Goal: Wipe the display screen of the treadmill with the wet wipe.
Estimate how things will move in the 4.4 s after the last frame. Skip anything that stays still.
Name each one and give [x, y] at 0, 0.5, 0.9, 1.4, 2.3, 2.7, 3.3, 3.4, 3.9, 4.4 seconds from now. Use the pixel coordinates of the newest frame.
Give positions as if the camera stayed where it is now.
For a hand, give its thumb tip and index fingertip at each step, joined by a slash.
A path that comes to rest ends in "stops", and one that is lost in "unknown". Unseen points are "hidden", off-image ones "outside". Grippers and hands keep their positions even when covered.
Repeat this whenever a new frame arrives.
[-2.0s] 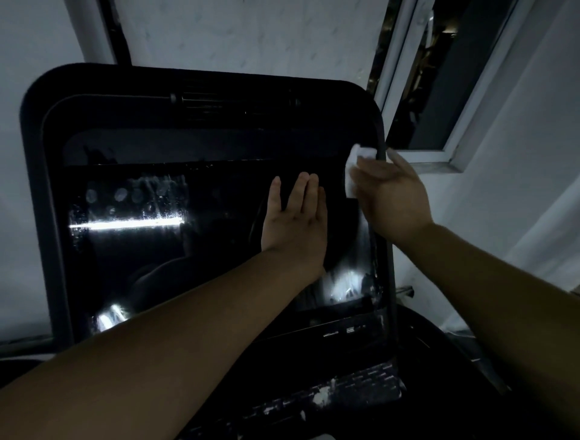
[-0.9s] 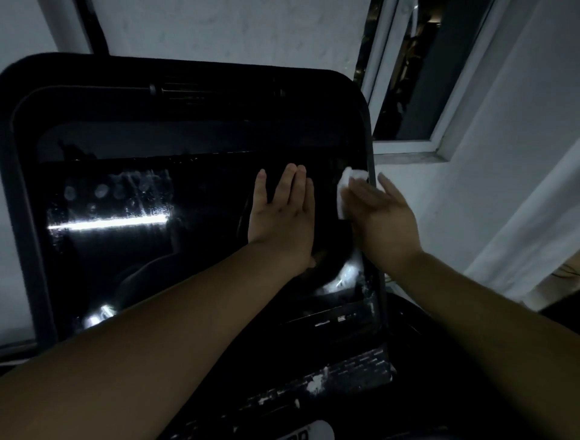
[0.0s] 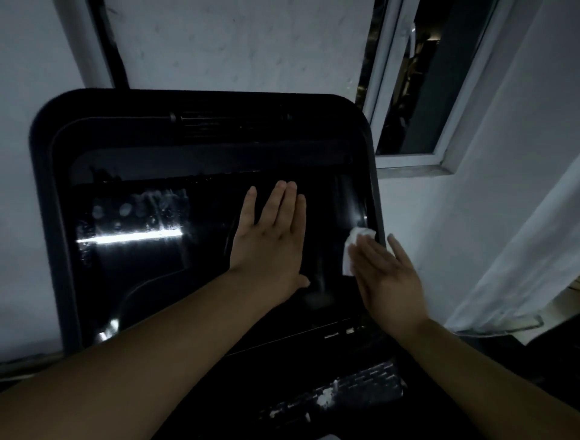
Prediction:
white wet wipe: [355, 247] [348, 229] [321, 236] [329, 296] [287, 336] [336, 317] [319, 320] [347, 313] [325, 294] [249, 327]
left hand: [310, 274]/[297, 189] [281, 291]/[267, 208] [280, 291]/[267, 208] [281, 292]/[268, 208] [281, 296]/[270, 209] [283, 294]/[269, 208] [260, 339]/[248, 259] [258, 344]/[246, 260] [250, 350]/[234, 264] [236, 356]/[211, 270]
right hand: [361, 266]/[356, 246] [356, 247]/[348, 231] [333, 253]/[324, 242] [346, 290]/[346, 293] [292, 326]/[290, 327] [340, 314]/[339, 309] [329, 327]/[323, 310] [357, 323]/[353, 304] [333, 295]/[331, 285] [256, 324]/[254, 315]

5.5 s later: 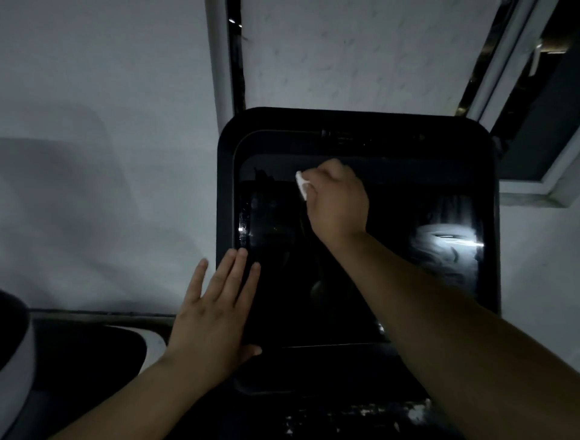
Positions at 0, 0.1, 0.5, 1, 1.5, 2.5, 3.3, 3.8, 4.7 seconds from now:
white wet wipe: [302, 184] [282, 188] [333, 186] [366, 191] [328, 190] [238, 325] [257, 346] [339, 292] outside
left hand: [252, 367]/[244, 272] [271, 329]/[258, 240] [274, 261]/[261, 177] [279, 263]/[260, 176] [264, 272]/[250, 179] [241, 303]/[230, 212] [255, 329]/[250, 248] [314, 330]/[318, 236] outside
right hand: [309, 180]/[309, 184] [290, 183]/[289, 185] [339, 178]/[341, 185] [371, 184]/[376, 193] [331, 183]/[337, 192] [248, 321]/[243, 318] [269, 343]/[269, 347] [350, 294]/[348, 292] outside

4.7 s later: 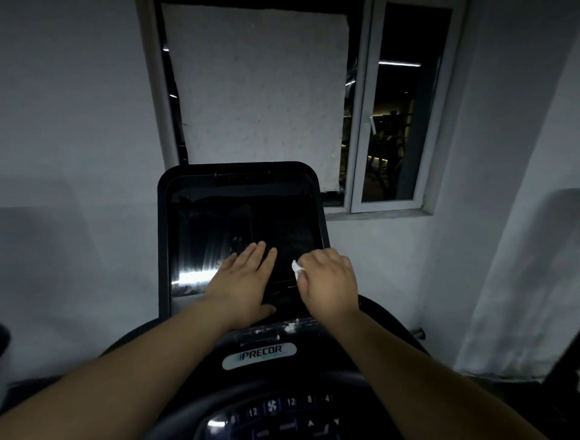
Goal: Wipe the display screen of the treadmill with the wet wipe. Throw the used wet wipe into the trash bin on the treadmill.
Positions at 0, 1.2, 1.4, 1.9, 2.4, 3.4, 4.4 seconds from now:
white wet wipe: [296, 269] outside outside hidden hidden outside outside
left hand: [278, 303]/[275, 241] outside outside unknown
right hand: [307, 277]/[304, 270] outside outside unknown

